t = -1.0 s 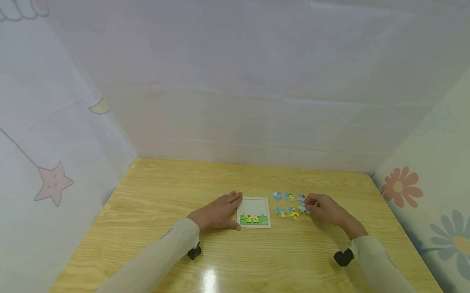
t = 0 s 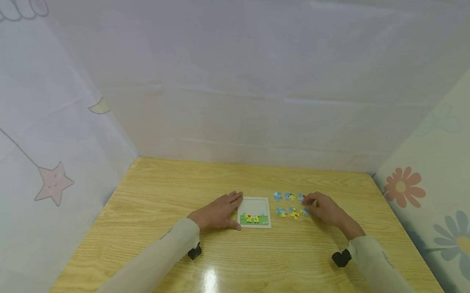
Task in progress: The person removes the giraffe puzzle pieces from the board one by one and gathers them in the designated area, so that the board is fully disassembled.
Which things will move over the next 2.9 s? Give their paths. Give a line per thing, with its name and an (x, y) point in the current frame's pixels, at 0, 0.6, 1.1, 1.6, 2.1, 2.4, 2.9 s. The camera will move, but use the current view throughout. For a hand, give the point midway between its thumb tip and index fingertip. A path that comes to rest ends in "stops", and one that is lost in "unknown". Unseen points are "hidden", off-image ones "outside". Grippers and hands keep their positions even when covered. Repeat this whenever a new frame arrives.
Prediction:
right hand: (297, 206) (270, 205) (250, 211) (239, 218) (238, 219) (238, 218) (240, 214)

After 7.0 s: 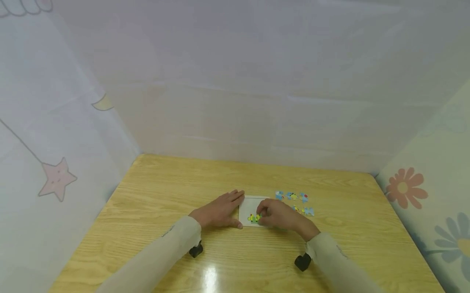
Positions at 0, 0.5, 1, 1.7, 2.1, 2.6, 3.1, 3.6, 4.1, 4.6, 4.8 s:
yellow giraffe legs puzzle piece: (254, 218) (254, 219) (253, 218) (254, 218) (254, 218) (257, 216) (263, 216) (271, 216) (278, 216) (284, 217) (286, 217)
right hand: (251, 218) (251, 220) (252, 219) (251, 218) (251, 217) (254, 214) (261, 215) (269, 214) (276, 215) (282, 216) (285, 216)

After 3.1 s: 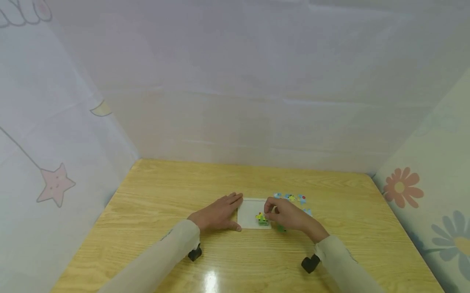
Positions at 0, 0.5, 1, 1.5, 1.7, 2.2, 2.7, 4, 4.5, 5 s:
yellow giraffe legs puzzle piece: (261, 218) (269, 218) (276, 217) (282, 218) (284, 219) (290, 221) (294, 224) stops
right hand: (259, 216) (267, 216) (274, 217) (281, 218) (283, 218) (289, 219) (292, 223) (268, 216) (258, 217) (256, 218)

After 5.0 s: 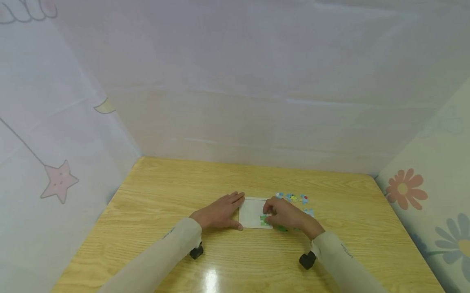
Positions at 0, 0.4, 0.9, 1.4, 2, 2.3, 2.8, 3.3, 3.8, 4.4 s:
green corner puzzle piece: (265, 221) (265, 220) (267, 218) (278, 217) (293, 211) (296, 211) (307, 214) (312, 221) (313, 227) (313, 227)
right hand: (258, 217) (258, 216) (261, 214) (273, 213) (288, 207) (293, 208) (300, 210) (305, 216) stops

